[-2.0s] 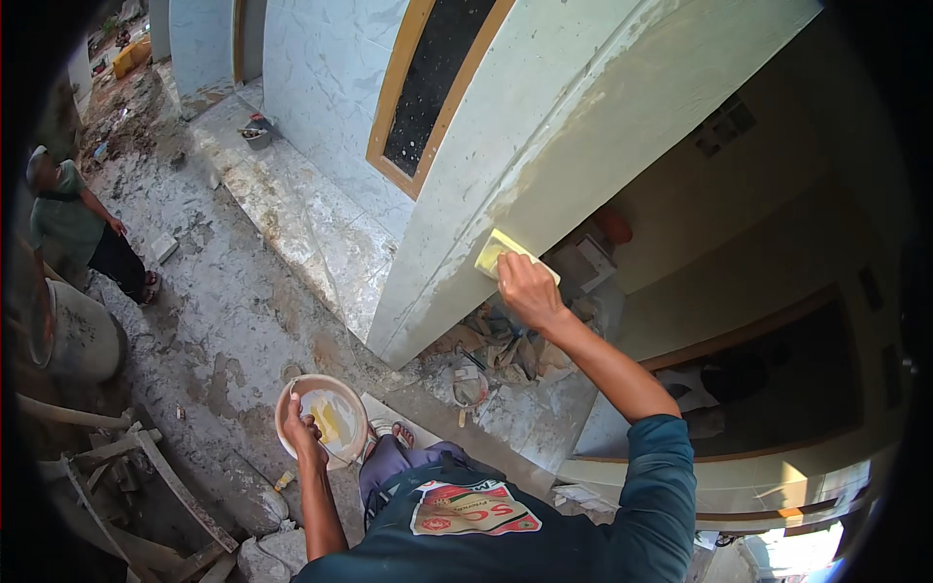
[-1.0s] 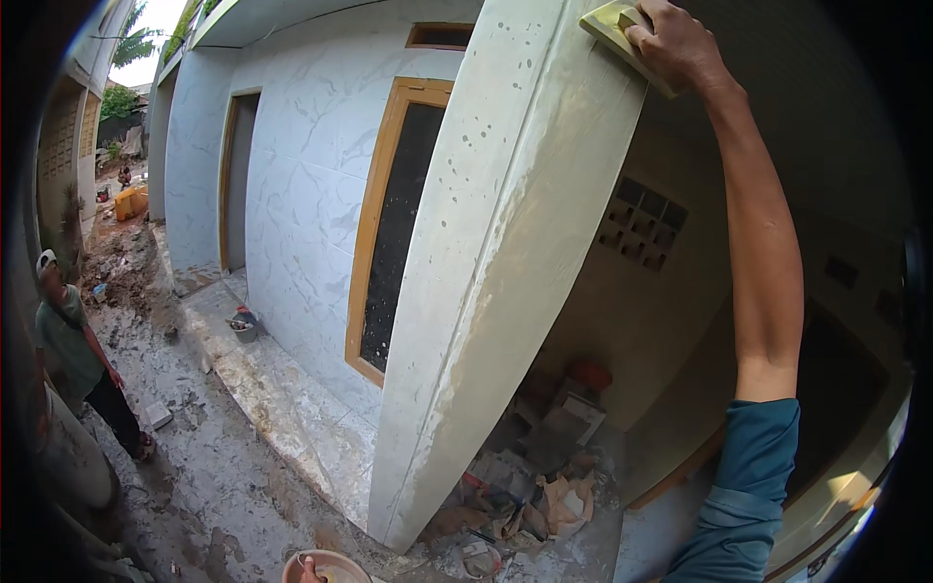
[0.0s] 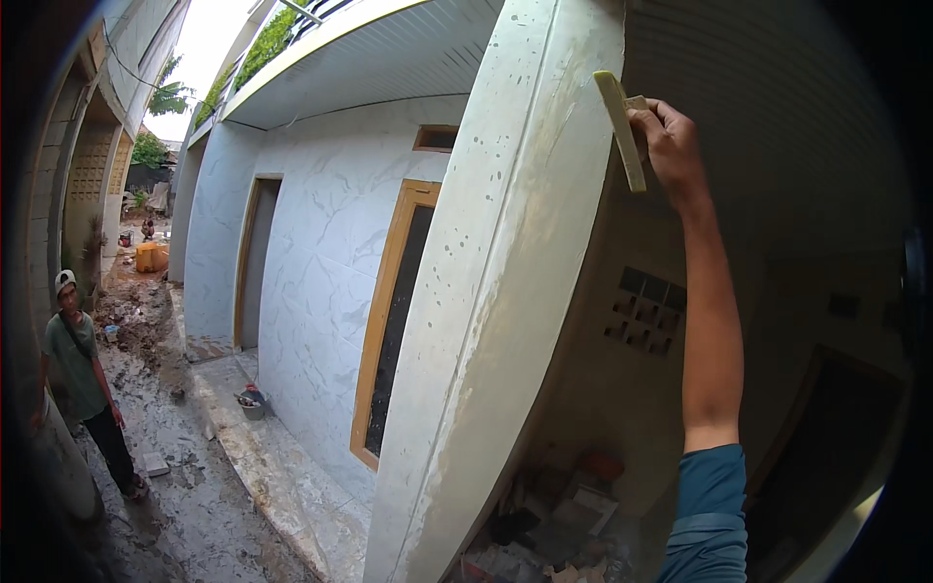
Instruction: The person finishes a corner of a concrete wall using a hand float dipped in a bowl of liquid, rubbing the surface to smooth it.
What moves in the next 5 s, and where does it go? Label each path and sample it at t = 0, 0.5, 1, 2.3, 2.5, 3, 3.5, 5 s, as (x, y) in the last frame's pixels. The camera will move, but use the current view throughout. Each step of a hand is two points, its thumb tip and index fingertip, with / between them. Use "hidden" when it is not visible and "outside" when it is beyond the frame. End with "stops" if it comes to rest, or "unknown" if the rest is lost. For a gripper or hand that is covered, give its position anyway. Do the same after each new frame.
yellow sponge hand float: (621, 130) (506, 298) (580, 70) (598, 302) (643, 106) (564, 316) (607, 177) (494, 450)
left hand: outside outside outside (296, 582)/outside outside (290, 581)/outside (287, 573)/outside outside
right hand: (629, 109)/(622, 109) (532, 285)/(538, 267) (574, 58)/(583, 54) (613, 286)/(608, 281) (656, 99)/(648, 98) (582, 301)/(583, 287) (623, 174)/(621, 168) (510, 451)/(504, 429)

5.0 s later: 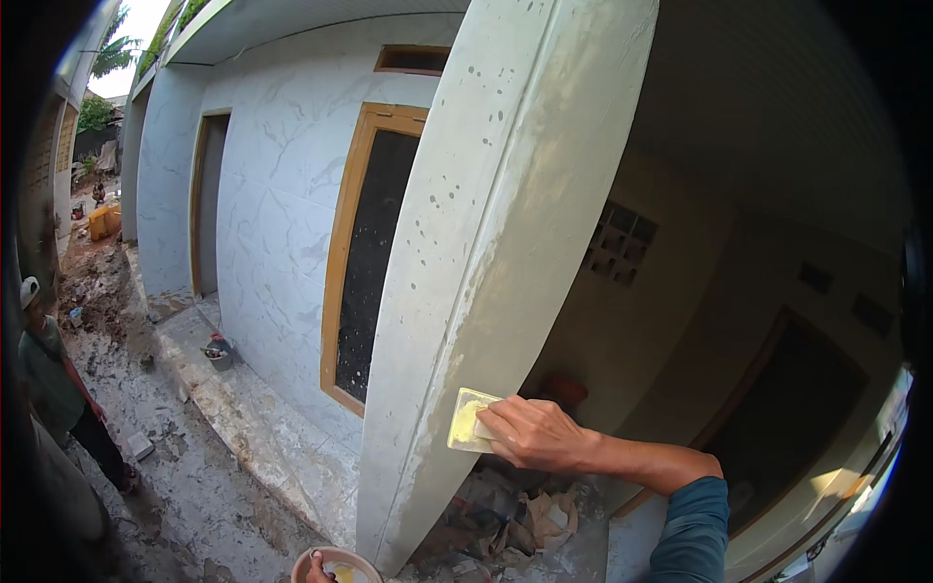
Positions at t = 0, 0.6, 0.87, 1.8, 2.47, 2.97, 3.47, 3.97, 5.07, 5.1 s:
yellow sponge hand float: (484, 423) outside (476, 342) (682, 124) outside outside (521, 213) (679, 0) (518, 369) (518, 382)
small pink bucket with wire handle: (337, 573) outside outside hidden hidden hidden hidden hidden hidden hidden
left hand: (314, 561)/(329, 573) (312, 571)/outside (314, 567)/(325, 577) (312, 565)/(327, 582) (306, 557)/(321, 572) (305, 561)/(320, 571) (315, 572)/(324, 577) (294, 556)/(300, 562) (305, 568)/(296, 567) (307, 566)/(298, 563)
right hand: (499, 422)/(493, 401) outside (491, 346)/(490, 322) (710, 113)/(692, 101) outside outside (553, 213)/(551, 191) outside (552, 320)/(552, 306) (548, 344)/(549, 331)

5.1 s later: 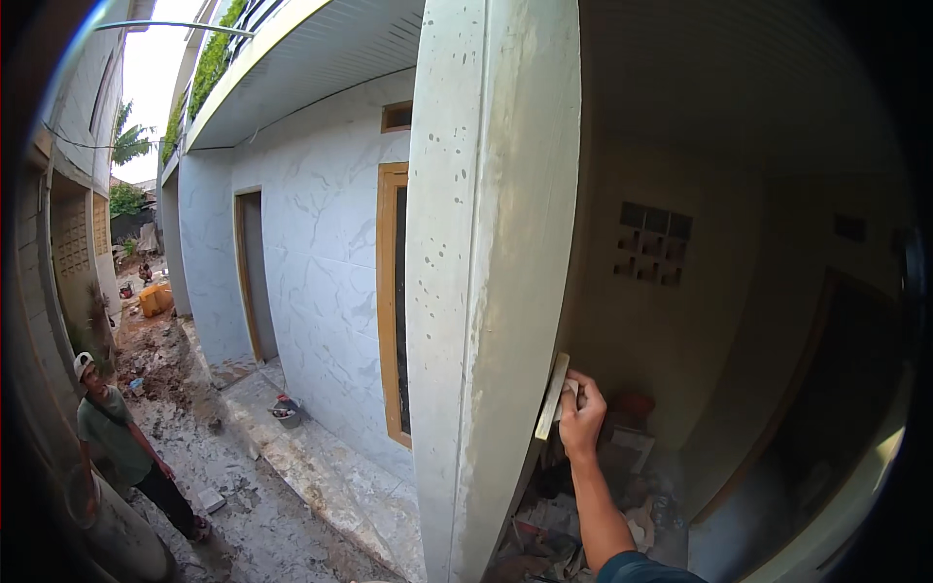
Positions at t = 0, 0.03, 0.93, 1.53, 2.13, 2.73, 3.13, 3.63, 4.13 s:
yellow sponge hand float: (553, 396) (555, 409) (497, 401) (517, 331) (562, 78) (530, 339) (487, 437) (553, 390) (478, 556)
right hand: (578, 346)/(577, 332) (579, 369)/(578, 356) (515, 388)/(508, 365) (530, 325)/(521, 310) (555, 68)/(558, 60) (544, 339)/(543, 306) (504, 439)/(499, 422) (545, 394)/(551, 369) (485, 557)/(480, 544)

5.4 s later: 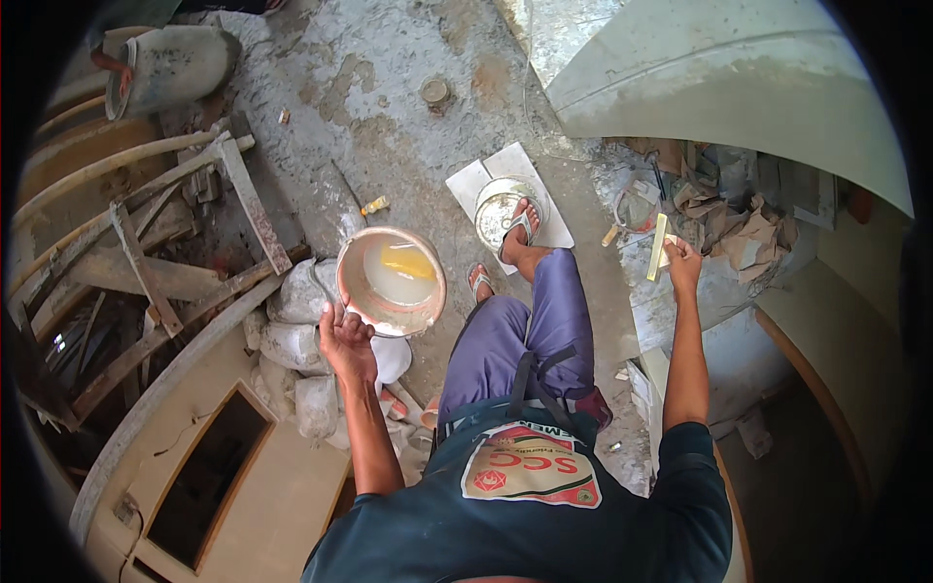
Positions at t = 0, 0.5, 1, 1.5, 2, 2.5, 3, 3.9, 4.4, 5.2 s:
yellow sponge hand float: (659, 246) (656, 285) (692, 276) (737, 265) hidden (810, 133) (784, 84) (689, 183) (661, 209) (683, 360)
small pink bucket with wire handle: (391, 281) (437, 289) (528, 315) (608, 337) (571, 343) (480, 343) (540, 332) (606, 307) (617, 273) (607, 174)
left hand: (324, 299)/(349, 290) (395, 225)/(410, 221) (485, 225)/(483, 217) (550, 267)/(555, 269) (522, 290)/(523, 264) (455, 303)/(463, 323) (469, 320)/(478, 310) (592, 280)/(585, 271) (609, 269)/(584, 257) (597, 171)/(590, 163)
right hand: (667, 239)/(669, 237) (669, 277)/(667, 271) (656, 293)/(664, 287) (738, 249)/(741, 229) unknown

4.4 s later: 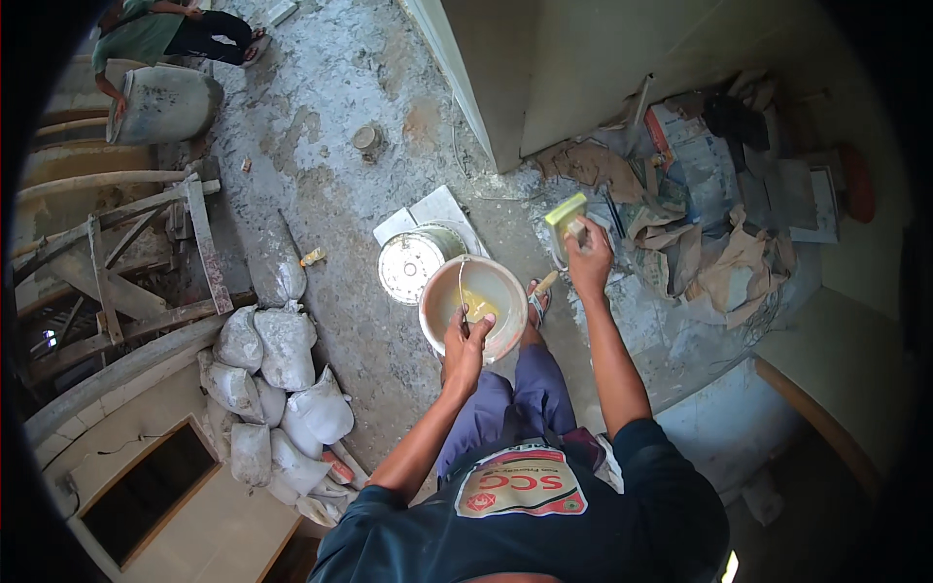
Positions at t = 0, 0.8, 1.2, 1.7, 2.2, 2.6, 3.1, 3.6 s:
yellow sponge hand float: (569, 227) (649, 433) (615, 324) (553, 232) (522, 216) stops
small pink bucket with wire handle: (474, 310) (527, 210) stops
left hand: (490, 313)/(470, 303) (525, 212)/(519, 204) (507, 221)/(496, 211) (447, 394)/(426, 384) (459, 410)/(446, 402) (417, 370)/(410, 358) (410, 364)/(410, 355) (413, 377)/(415, 373)
right hand: (570, 234)/(580, 216) (652, 436)/(656, 436) (623, 333)/(629, 327) (561, 235)/(566, 219) (584, 296)/(598, 275) (696, 404)/(714, 422) unknown

